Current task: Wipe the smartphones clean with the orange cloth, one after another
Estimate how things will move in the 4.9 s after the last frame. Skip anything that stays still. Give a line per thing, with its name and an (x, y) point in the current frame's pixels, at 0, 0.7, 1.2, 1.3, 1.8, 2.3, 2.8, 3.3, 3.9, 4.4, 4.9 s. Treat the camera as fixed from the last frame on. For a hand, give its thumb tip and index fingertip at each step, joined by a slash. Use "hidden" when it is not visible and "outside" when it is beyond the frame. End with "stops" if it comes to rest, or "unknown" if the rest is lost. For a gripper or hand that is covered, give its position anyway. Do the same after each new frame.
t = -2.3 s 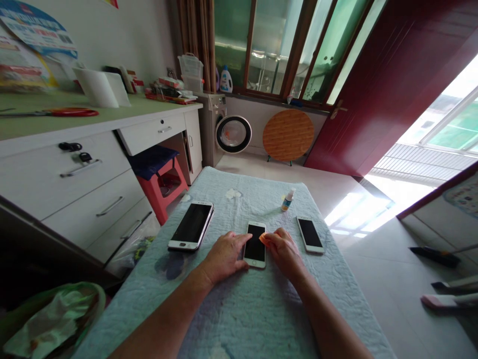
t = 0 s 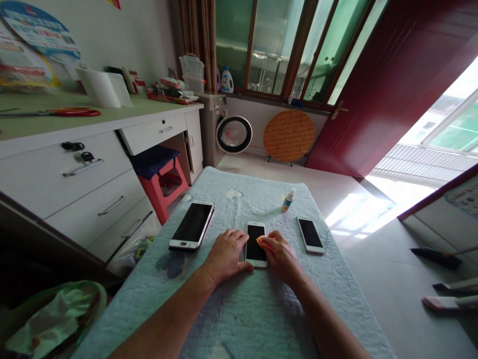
orange cloth: (261, 240) (263, 240) (263, 241) (265, 245) (262, 238) (258, 242) (253, 239) (251, 225) (247, 246) (247, 223) (263, 223)
left hand: (254, 270)/(251, 239) (254, 268)/(251, 240) (254, 269)/(251, 239) (254, 269)/(251, 239) (254, 270)/(251, 239) (255, 269)/(251, 239) (259, 270)/(251, 241) (257, 269)/(250, 240) (254, 268)/(247, 228) (256, 268)/(253, 241) (256, 269)/(253, 241)
right hand: (264, 245)/(256, 244) (264, 240)/(259, 239) (266, 244)/(260, 243) (265, 246)/(261, 237) (265, 237)/(262, 241) (260, 246)/(253, 248) (255, 243)/(251, 249) (254, 227)/(247, 230) (251, 252)/(243, 255) (250, 225)/(243, 226) (267, 224)/(259, 227)

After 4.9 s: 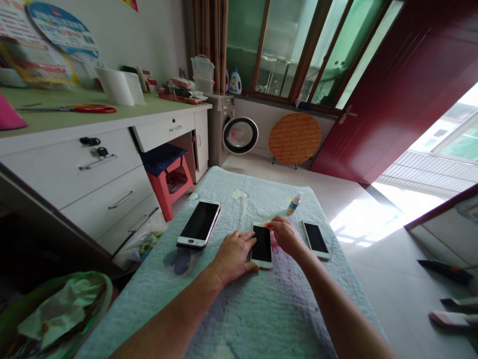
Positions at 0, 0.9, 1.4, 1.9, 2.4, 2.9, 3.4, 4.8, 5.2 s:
orange cloth: (269, 225) (266, 224) (258, 245) (265, 241) (272, 232) (274, 263) (266, 249) (254, 238) (254, 256)
left hand: (262, 270)/(259, 242) (262, 271)/(260, 242) (264, 271)/(258, 240) (263, 272)/(259, 242) (260, 271)/(260, 241) (259, 269)/(258, 243) (266, 269)/(258, 244) (261, 269)/(257, 228) (258, 265)/(256, 231)
right hand: (273, 227)/(264, 229) (270, 225)/(263, 228) (266, 253)/(252, 252) (271, 245)/(261, 245) (276, 240)/(267, 239) (277, 268)/(267, 270) (271, 254)/(262, 257) (258, 248)/(249, 246) (261, 267)/(250, 272)

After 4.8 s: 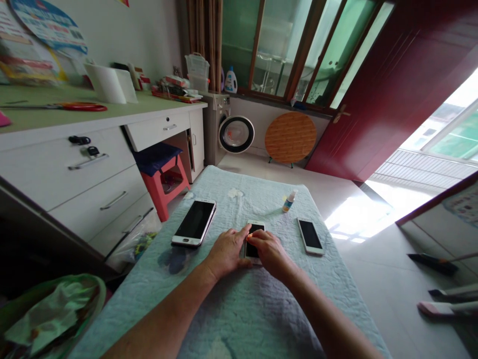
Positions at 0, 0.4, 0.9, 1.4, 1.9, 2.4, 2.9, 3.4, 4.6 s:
orange cloth: (249, 236) (249, 253) (256, 257) (260, 258) (262, 258) (259, 261) (264, 264) (247, 260) (264, 263)
left hand: (256, 266)/(253, 226) (253, 263)/(251, 229) (253, 265)/(253, 238) (248, 262)/(254, 242) (246, 256)/(255, 242) (247, 257)/(255, 241) (247, 256)/(254, 242) (248, 252)/(255, 242) (246, 256)/(254, 242)
right hand: (253, 246)/(245, 244) (256, 264)/(245, 269) (264, 264)/(252, 269) (268, 264)/(256, 269) (272, 269)/(254, 266) (259, 266)/(256, 269) (266, 266)/(262, 267) (248, 261)/(247, 264) (268, 265)/(266, 267)

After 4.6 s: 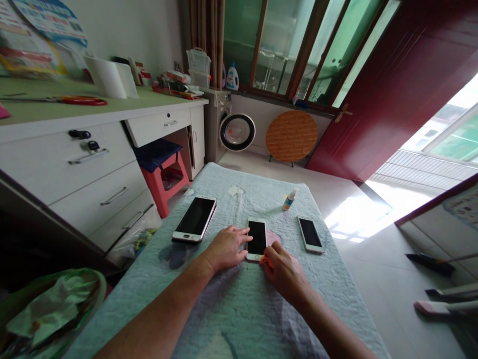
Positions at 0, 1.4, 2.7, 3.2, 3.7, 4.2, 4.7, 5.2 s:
orange cloth: (264, 260) (266, 229) (273, 250) (267, 224) (271, 247) (270, 269) (258, 257) (259, 249)
left hand: (246, 253)/(254, 239) (252, 264)/(254, 237) (252, 262)/(253, 237) (254, 264)/(254, 237) (252, 262)/(253, 237) (251, 262)/(252, 236) (253, 260)/(253, 237) (255, 262)/(254, 238)
right hand: (268, 262)/(266, 264) (268, 228)/(266, 230) (270, 249)/(265, 250) (268, 223)/(264, 228) (271, 245)/(266, 250) (269, 264)/(266, 269) (259, 255)/(256, 263) (263, 250)/(258, 257)

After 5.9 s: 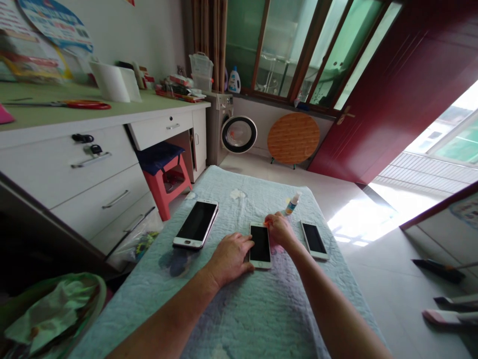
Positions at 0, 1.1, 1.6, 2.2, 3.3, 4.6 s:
orange cloth: (267, 224) (262, 221) (255, 221) (264, 219) (248, 228) (261, 244)
left hand: (257, 269)/(257, 247) (256, 271)/(258, 247) (254, 270)/(257, 244) (257, 269)/(257, 242) (256, 270)/(247, 220) (259, 272)/(255, 239)
right hand: (269, 222)/(265, 224) (266, 222)/(261, 224) (257, 222)/(253, 223) (267, 219)/(262, 219) (250, 229)/(247, 234) (264, 244)/(256, 245)

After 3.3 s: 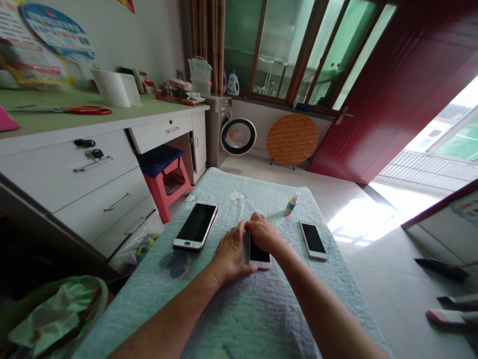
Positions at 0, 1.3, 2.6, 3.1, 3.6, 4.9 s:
orange cloth: (247, 228) (260, 245) (249, 232) (249, 234) (250, 243) (262, 251)
left hand: (256, 270)/(246, 221) (259, 272)/(255, 239) (255, 269)/(256, 248) (255, 270)/(256, 249) (256, 268)/(248, 221) (265, 270)/(258, 246)
right hand: (249, 230)/(247, 234) (263, 244)/(255, 246) (251, 232)/(248, 237) (250, 234)/(247, 237) (249, 245)/(249, 246) (264, 251)/(259, 255)

